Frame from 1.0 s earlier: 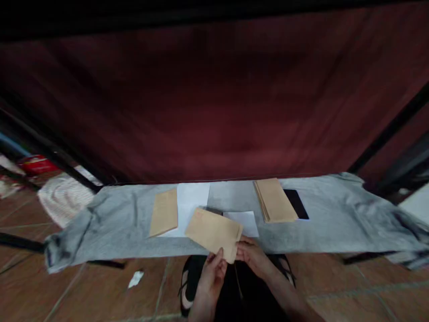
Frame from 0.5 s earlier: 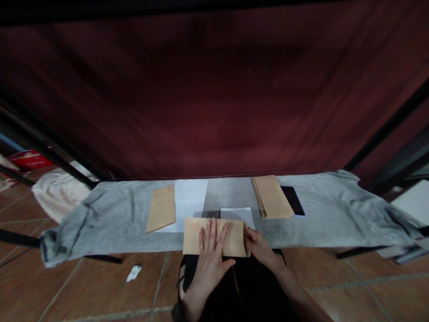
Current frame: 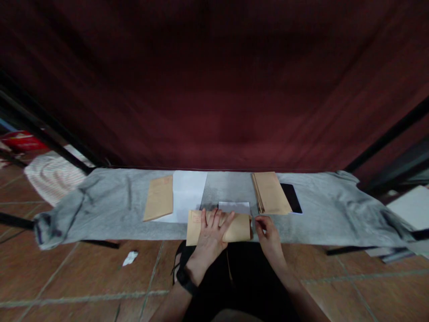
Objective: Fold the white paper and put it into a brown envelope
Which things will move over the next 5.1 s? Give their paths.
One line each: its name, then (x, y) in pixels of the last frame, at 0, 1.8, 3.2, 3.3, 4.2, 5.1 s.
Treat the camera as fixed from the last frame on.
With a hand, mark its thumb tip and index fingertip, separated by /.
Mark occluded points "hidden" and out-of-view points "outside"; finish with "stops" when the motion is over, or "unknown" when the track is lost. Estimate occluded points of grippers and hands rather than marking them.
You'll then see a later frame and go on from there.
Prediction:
brown envelope: (219, 227) (222, 237) (198, 236) (197, 236) (219, 230) (223, 229)
folded white paper: (235, 209) (235, 209) (242, 214) (242, 217) (249, 216) (252, 216)
left hand: (225, 238)/(233, 213) (214, 249)/(226, 226) (196, 248)/(194, 224) (196, 247)/(195, 224) (215, 243)/(219, 219) (219, 240)/(224, 217)

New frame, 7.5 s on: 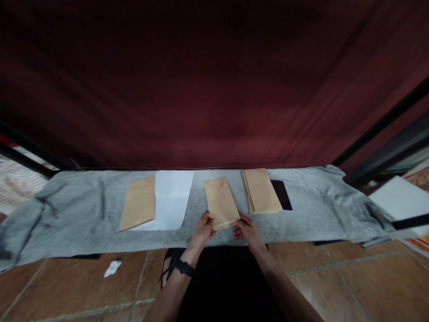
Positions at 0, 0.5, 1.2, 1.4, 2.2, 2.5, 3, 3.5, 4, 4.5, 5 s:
left hand: (214, 219)/(215, 219) (207, 216)/(210, 214) (231, 187)/(229, 178) (230, 189)/(230, 179) (226, 215)/(231, 204) (226, 230)/(229, 214) (219, 240)/(223, 224) (220, 241)/(223, 223) (213, 241)/(216, 224) (212, 232)/(215, 225) (217, 229)/(218, 222)
right hand: (234, 218)/(235, 221) (231, 221)/(227, 210) (229, 223)/(225, 212) (229, 223)/(225, 212) (232, 223)/(226, 216) (232, 224)/(226, 218) (226, 225)/(221, 214) (224, 236)/(222, 218) (235, 239)/(231, 222) (224, 237)/(220, 222) (228, 237)/(223, 224)

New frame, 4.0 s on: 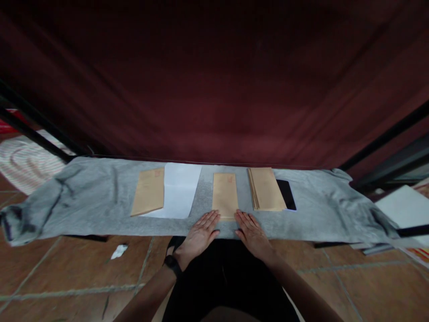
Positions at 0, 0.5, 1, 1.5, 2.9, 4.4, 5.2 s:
left hand: (218, 232)/(221, 217) (217, 224)/(220, 217) (222, 221)/(223, 215) (230, 210)/(234, 200) (229, 214)/(232, 202) (219, 220)/(225, 214) (218, 226)/(219, 213)
right hand: (238, 232)/(236, 216) (229, 229)/(225, 215) (233, 230)/(228, 217) (232, 229)/(228, 218) (232, 228)/(227, 216) (223, 230)/(221, 217) (239, 227)/(235, 215)

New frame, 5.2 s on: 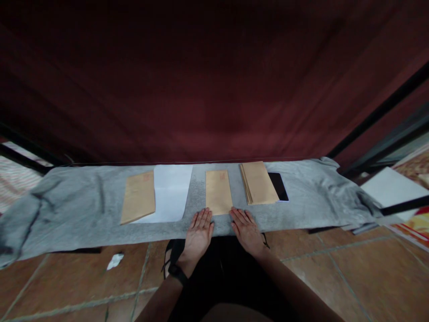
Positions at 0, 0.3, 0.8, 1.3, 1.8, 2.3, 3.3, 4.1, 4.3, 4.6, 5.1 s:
left hand: (213, 225)/(213, 211) (227, 227)/(228, 212) (219, 226)/(219, 211) (213, 227)/(216, 212) (217, 225)/(217, 211) (230, 209)/(228, 197) (215, 196)/(211, 186) (226, 223)/(224, 208) stops
right hand: (234, 224)/(229, 212) (234, 224)/(229, 212) (234, 223)/(229, 212) (217, 226)/(215, 213) (227, 224)/(223, 213) (227, 225)/(224, 214) (226, 223)/(222, 211) (225, 213)/(217, 205) (220, 211)/(215, 203) (220, 203)/(216, 195) (220, 194)/(219, 184)

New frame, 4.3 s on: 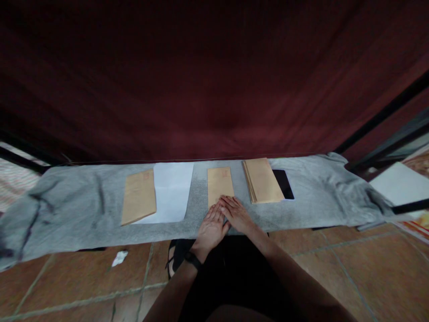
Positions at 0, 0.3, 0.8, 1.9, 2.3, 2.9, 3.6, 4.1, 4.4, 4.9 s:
left hand: (228, 222)/(226, 208) (228, 222)/(227, 207) (229, 222)/(228, 206) (229, 222)/(228, 206) (230, 222)/(227, 206) (229, 222)/(227, 205) (229, 222)/(228, 205) (226, 222)/(228, 206) (225, 220)/(224, 204) (223, 208)/(218, 193)
right hand: (223, 210)/(218, 202) (222, 202)/(218, 194) (223, 193)/(221, 182) (224, 180)/(229, 171) (217, 179)/(222, 170) (221, 181)/(226, 171) (229, 194)/(232, 183) (228, 222)/(226, 208) stops

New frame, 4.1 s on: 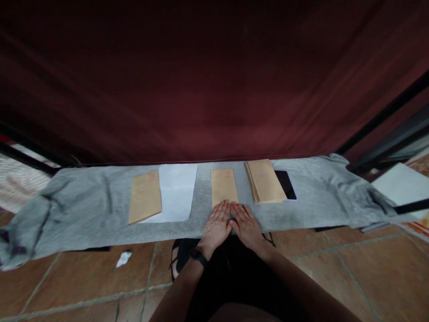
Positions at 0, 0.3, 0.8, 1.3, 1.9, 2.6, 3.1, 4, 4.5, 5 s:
left hand: (230, 221)/(231, 206) (228, 220)/(228, 204) (226, 208)/(222, 193) (234, 180)/(226, 170) (224, 186)/(216, 177) (232, 217)/(230, 202) (235, 228)/(231, 209) unknown
right hand: (231, 222)/(230, 208) (233, 223)/(230, 209) (233, 223)/(230, 209) (232, 222)/(230, 208) (231, 222)/(230, 208) (232, 222)/(230, 208) (233, 223)/(230, 209) (239, 223)/(239, 209) (230, 225)/(226, 212) (233, 225)/(231, 211)

